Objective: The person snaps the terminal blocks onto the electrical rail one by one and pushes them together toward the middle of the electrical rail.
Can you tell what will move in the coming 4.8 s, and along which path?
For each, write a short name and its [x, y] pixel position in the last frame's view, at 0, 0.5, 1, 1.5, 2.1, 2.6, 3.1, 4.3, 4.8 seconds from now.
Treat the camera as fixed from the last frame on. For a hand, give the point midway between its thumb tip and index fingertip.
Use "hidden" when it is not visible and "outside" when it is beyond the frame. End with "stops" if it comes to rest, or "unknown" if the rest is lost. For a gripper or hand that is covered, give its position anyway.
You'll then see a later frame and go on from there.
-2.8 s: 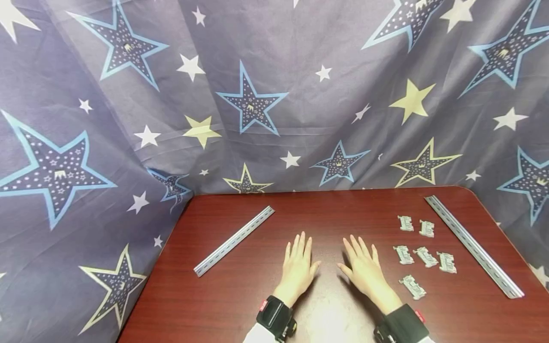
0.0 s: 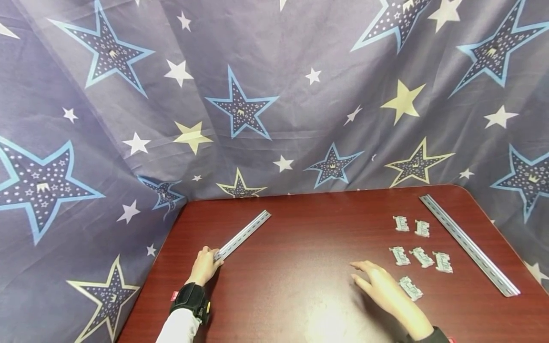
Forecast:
slotted silver metal rail: [235, 242] [247, 242] [262, 241] [280, 242] [295, 245] [305, 247] [310, 247] [316, 246] [325, 246]
left hand: [213, 256] [225, 252] [239, 249] [254, 249] [268, 249] [277, 250] [275, 250] [274, 248] [283, 246]
right hand: [339, 268] [339, 269] [340, 266] [338, 264] [333, 254] [335, 244] [333, 244] [337, 244] [346, 245]

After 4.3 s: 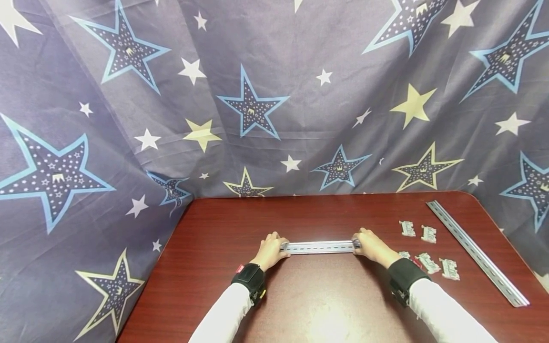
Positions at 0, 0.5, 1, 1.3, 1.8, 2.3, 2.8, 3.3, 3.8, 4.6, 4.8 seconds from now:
slotted silver metal rail: [322, 248] [330, 247] [336, 249] stops
left hand: [279, 248] [288, 247] [292, 247] [290, 248] stops
right hand: [342, 246] [352, 248] [358, 249] [359, 250] [365, 235] [387, 217] [392, 228] [394, 229] [394, 231] [391, 230] [389, 229]

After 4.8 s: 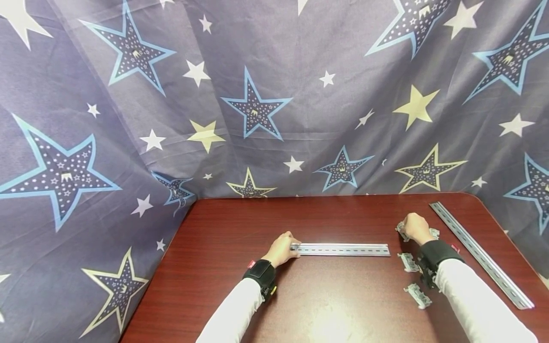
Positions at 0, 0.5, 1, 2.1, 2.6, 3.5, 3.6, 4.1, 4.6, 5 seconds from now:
gray terminal block: [403, 231] [397, 229] [380, 229] [335, 242] [324, 245] [313, 249] stops
right hand: [392, 230] [386, 227] [370, 226] [327, 238] [314, 241] [304, 244] [303, 244] [303, 243] [300, 241] [299, 237]

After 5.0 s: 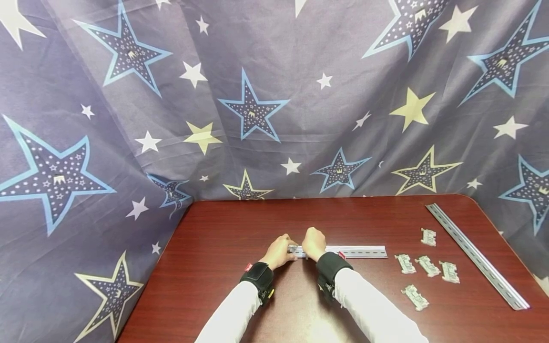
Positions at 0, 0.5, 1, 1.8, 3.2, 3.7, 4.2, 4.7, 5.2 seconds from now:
right hand: [297, 239] [295, 238] [296, 239] [312, 233] [387, 220] [404, 222] [411, 226] [416, 231] [418, 235]

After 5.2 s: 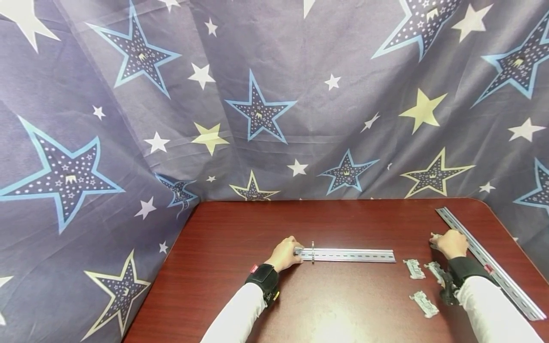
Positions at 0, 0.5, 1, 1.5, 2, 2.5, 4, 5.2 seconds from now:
gray terminal block: [437, 241] [438, 242] [437, 239] [437, 239] [435, 240] [430, 236] [383, 232] [350, 244]
right hand: [428, 239] [432, 240] [426, 240] [427, 237] [425, 236] [420, 232] [373, 228] [342, 240]

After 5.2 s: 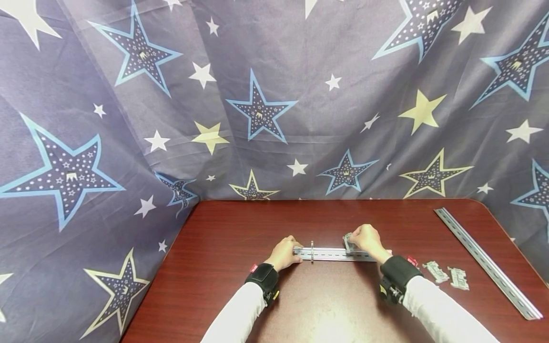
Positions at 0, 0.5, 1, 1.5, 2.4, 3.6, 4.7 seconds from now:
gray terminal block: [349, 244] [337, 246] [330, 249] [325, 252] [324, 252] stops
right hand: [341, 240] [330, 243] [322, 246] [318, 249] [315, 247] [311, 243] [310, 243]

